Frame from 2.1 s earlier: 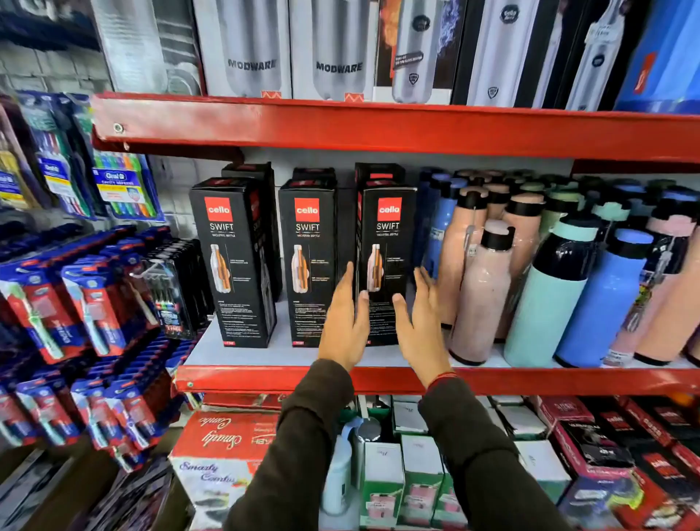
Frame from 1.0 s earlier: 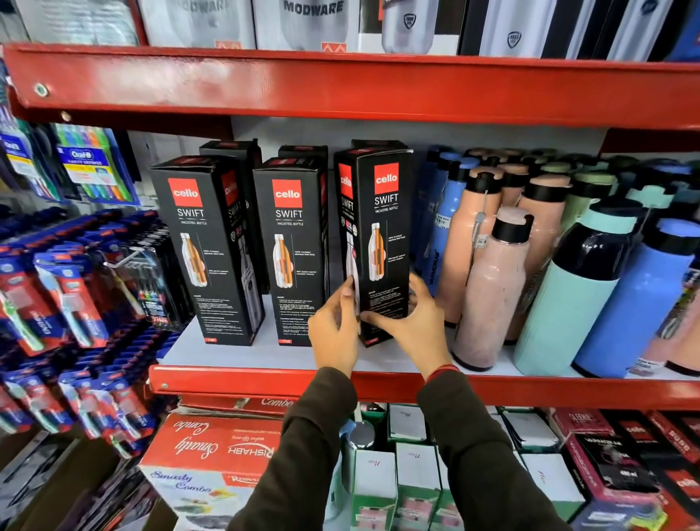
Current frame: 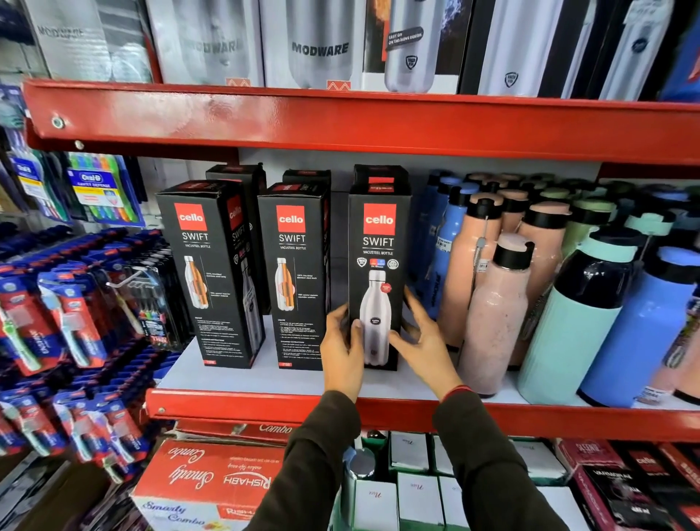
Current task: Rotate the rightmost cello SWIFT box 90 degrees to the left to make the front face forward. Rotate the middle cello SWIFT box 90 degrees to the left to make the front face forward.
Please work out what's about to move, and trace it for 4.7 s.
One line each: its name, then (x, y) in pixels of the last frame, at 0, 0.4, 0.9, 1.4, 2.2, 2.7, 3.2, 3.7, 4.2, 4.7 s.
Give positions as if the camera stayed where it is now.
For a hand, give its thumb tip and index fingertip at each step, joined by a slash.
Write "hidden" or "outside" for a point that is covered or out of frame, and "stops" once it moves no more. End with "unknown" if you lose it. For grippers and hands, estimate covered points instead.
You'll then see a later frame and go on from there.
black cello SWIFT bottle box: (296, 279) (296, 279) (296, 279) (296, 279) (305, 268) (307, 270) (302, 278) (302, 277) (301, 279) (308, 277)
left hand: (354, 323)/(350, 309) (358, 324)/(351, 309) (358, 330)/(352, 310) (283, 321)/(264, 295) (247, 311)/(274, 309) (259, 315)/(265, 301) (267, 322)/(272, 306) (271, 325)/(274, 309) (272, 326)/(268, 305) (199, 315)/(182, 287)
right hand: (385, 333)/(401, 287) (395, 336)/(406, 292) (400, 338)/(410, 318) (333, 335)/(335, 309) (277, 337)/(319, 306) (283, 341)/(319, 298) (311, 333)/(325, 287) (316, 329)/(327, 288) (317, 331)/(330, 302) (257, 325)/(259, 292)

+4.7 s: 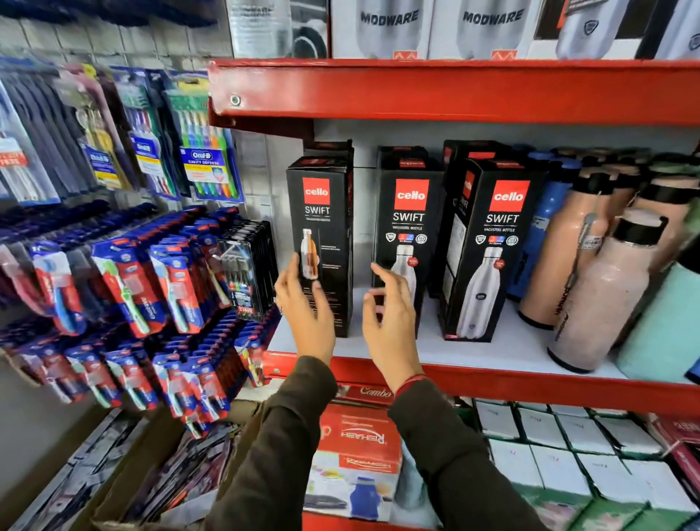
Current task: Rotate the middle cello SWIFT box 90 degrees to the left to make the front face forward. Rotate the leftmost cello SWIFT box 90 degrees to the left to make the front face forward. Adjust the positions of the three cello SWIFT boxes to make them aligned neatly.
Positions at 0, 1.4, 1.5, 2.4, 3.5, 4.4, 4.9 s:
black cello SWIFT bottle box: (407, 252) (407, 252) (407, 252) (407, 252) (407, 252) (402, 258) (402, 268)
black cello SWIFT bottle box: (322, 249) (310, 247) (310, 245) (320, 252) (308, 264) stops
left hand: (313, 285)/(297, 258) (279, 275)/(286, 263) (281, 276)/(288, 264) (294, 283)/(296, 272) (300, 315)/(287, 283) (371, 296)/(378, 292) (368, 314)/(370, 309)
right hand: (371, 295)/(374, 265) (300, 302)/(339, 256) (309, 300)/(346, 255) (331, 293)/(344, 273) (380, 306)/(390, 286) (421, 303)/(422, 294) (424, 326)/(420, 312)

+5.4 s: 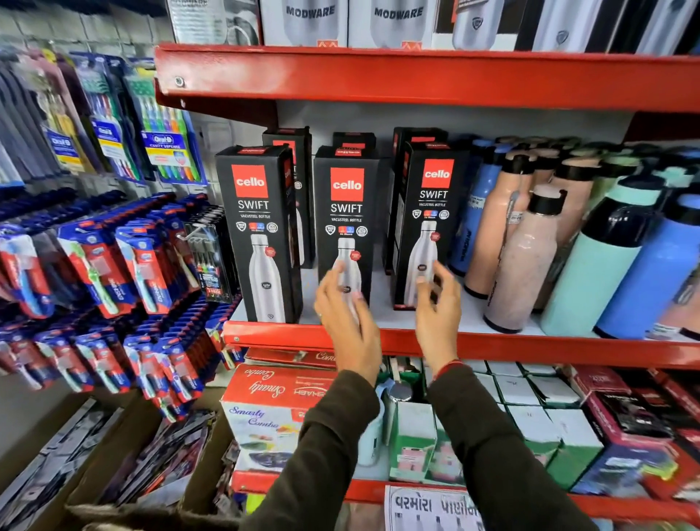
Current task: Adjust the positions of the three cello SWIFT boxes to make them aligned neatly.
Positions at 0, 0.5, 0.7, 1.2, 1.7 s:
black cello SWIFT bottle box: (427, 230) (426, 230) (425, 231) (429, 240) (436, 243)
left hand: (353, 288)/(340, 260) (402, 267)/(400, 268) (400, 269)/(402, 271) (400, 282)/(400, 286) (405, 288)/(402, 293)
right hand: (423, 279)/(432, 263) (439, 273)/(443, 265) (442, 273)/(442, 266) (451, 288)/(447, 282) (456, 294)/(451, 290)

